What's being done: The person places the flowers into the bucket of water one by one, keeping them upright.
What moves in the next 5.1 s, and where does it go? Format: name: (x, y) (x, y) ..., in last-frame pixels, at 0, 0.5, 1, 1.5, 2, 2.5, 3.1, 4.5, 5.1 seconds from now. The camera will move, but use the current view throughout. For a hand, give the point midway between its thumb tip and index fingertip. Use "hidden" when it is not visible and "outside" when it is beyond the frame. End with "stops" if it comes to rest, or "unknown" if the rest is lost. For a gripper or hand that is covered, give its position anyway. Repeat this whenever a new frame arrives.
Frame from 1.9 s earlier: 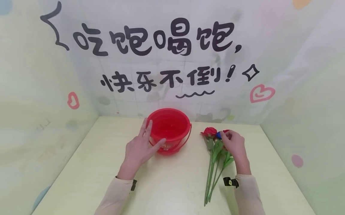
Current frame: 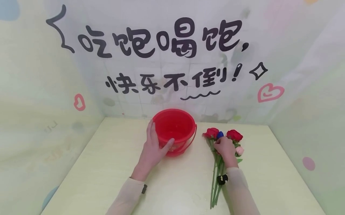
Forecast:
red rose: (215, 154) (212, 154) (203, 164) (202, 167) (199, 159) (200, 154) (191, 154) (157, 149) (202, 140)
right hand: (210, 146) (209, 146) (208, 147) (209, 147) (209, 143) (208, 139) (210, 135) (217, 121) (237, 117)

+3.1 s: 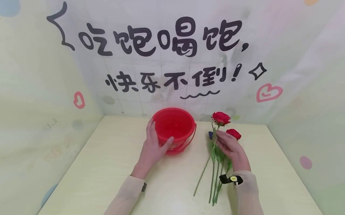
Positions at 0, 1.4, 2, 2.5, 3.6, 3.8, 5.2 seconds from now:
red rose: (214, 145) (218, 130) (233, 128) (240, 122) (223, 101) (216, 102) (189, 111)
right hand: (211, 132) (219, 117) (239, 113) (251, 107) (229, 91) (220, 92) (189, 99)

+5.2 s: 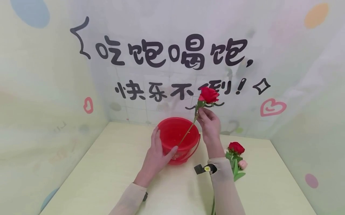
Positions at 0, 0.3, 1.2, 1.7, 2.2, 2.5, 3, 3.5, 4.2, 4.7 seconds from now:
red rose: (195, 119) (192, 120) (184, 120) (180, 118) (178, 118) (176, 118) (175, 120) (175, 120) (177, 120) (185, 122)
right hand: (195, 108) (191, 110) (181, 111) (175, 110) (172, 109) (171, 109) (172, 112) (172, 113) (175, 112) (179, 111)

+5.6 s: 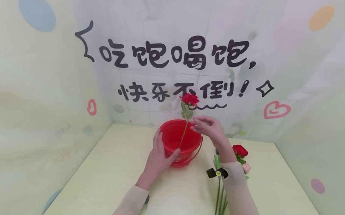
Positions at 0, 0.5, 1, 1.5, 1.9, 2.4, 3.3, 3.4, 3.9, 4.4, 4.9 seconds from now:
blue tulip: (218, 167) (218, 167) (218, 167) (218, 167) (218, 167) (220, 174) (219, 173) (218, 172) (216, 164) (213, 156) (213, 145)
right hand: (190, 119) (208, 129) (214, 144) (217, 152) (216, 153) (214, 155) (212, 153) (212, 153) (213, 143) (215, 134) (216, 122)

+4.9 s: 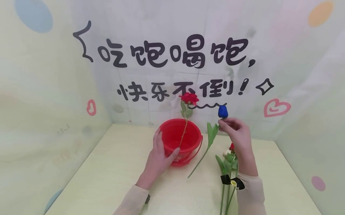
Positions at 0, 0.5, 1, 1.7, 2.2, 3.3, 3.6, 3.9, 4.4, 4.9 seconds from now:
blue tulip: (209, 145) (210, 137) (212, 126) (199, 121) (190, 127) (181, 129) (181, 129) stops
right hand: (215, 121) (220, 112) (230, 100) (209, 100) (193, 105) (178, 110) stops

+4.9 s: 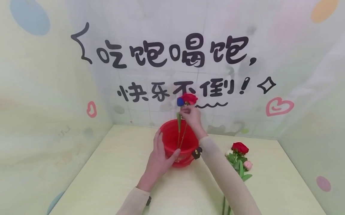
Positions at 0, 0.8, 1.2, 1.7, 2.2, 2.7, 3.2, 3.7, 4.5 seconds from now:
red rose: (235, 165) (235, 165) (235, 165) (235, 165) (235, 165) (235, 165) (241, 166) (238, 162) (241, 159)
right hand: (176, 111) (178, 110) (181, 105) (198, 113) (221, 132) (232, 149) (231, 154) (231, 155) (234, 152)

